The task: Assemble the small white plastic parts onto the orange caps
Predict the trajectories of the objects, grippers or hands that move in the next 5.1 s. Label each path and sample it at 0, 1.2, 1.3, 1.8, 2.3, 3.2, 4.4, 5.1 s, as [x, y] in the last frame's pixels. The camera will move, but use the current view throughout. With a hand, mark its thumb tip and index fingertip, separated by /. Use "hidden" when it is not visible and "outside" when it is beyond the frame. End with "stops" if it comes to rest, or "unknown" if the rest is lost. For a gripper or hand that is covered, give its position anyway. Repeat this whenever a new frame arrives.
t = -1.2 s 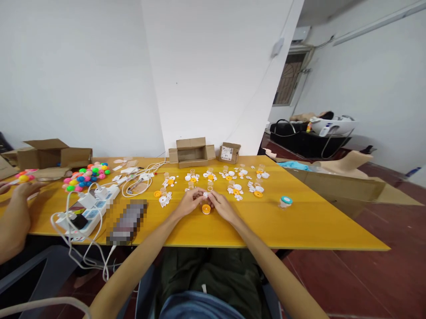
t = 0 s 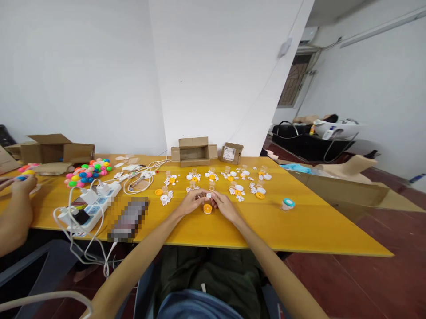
small white plastic part: [208, 195] [218, 186] [218, 186] [217, 186] [217, 186] [211, 190] stops
left hand: [210, 198]/[212, 195] [206, 191]/[211, 191] [207, 191]/[212, 192] [208, 192]/[212, 195] [208, 194]/[212, 198] [210, 190]/[214, 190] [205, 188]/[209, 188] [206, 189]/[211, 190]
right hand: [209, 192]/[210, 203] [219, 184]/[217, 194] [220, 184]/[218, 194] [218, 185]/[217, 194] [218, 185]/[217, 194] [212, 190]/[209, 194] [216, 194]/[212, 196] [215, 192]/[212, 192]

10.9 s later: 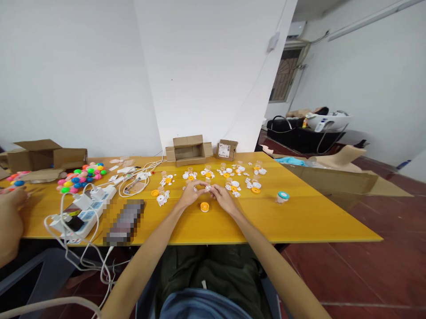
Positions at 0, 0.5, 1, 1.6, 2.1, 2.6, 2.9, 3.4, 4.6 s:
left hand: [209, 190]/[209, 187] [210, 189]/[209, 188] [209, 189]/[209, 188] [208, 190]/[209, 186] [204, 193]/[207, 192] [203, 192]/[207, 195] stops

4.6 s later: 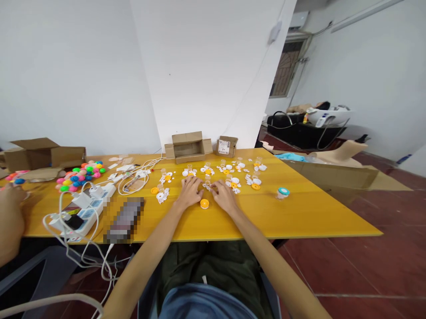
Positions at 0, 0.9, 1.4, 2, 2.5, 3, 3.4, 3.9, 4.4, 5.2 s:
left hand: [200, 191]/[204, 184] [197, 188]/[196, 186] [194, 187]/[194, 185] [194, 187]/[193, 185] [194, 185]/[194, 185] [193, 183]/[193, 185] [193, 182]/[193, 184] [193, 181]/[194, 181] [198, 182]/[202, 183] [201, 192]/[207, 189]
right hand: [211, 190]/[208, 189] [212, 188]/[209, 189] [213, 187]/[209, 188] [213, 188]/[208, 190] [213, 188]/[208, 190] [212, 188]/[207, 189] [211, 187]/[208, 189] [197, 207]/[199, 202] [199, 201]/[201, 196] [198, 207]/[200, 198]

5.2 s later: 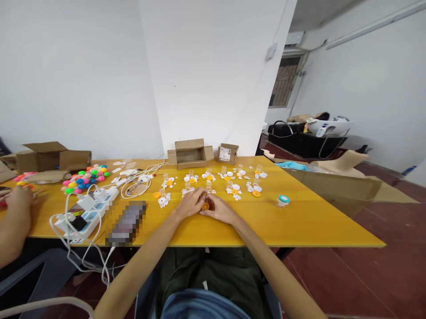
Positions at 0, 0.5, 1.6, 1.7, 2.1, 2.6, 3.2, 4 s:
left hand: [203, 198]/[208, 195] [206, 209]/[211, 195] [204, 209]/[210, 195] [204, 209]/[210, 195] [204, 209]/[210, 195] [204, 209]/[208, 199] [204, 209]/[205, 207] [204, 208]/[204, 207]

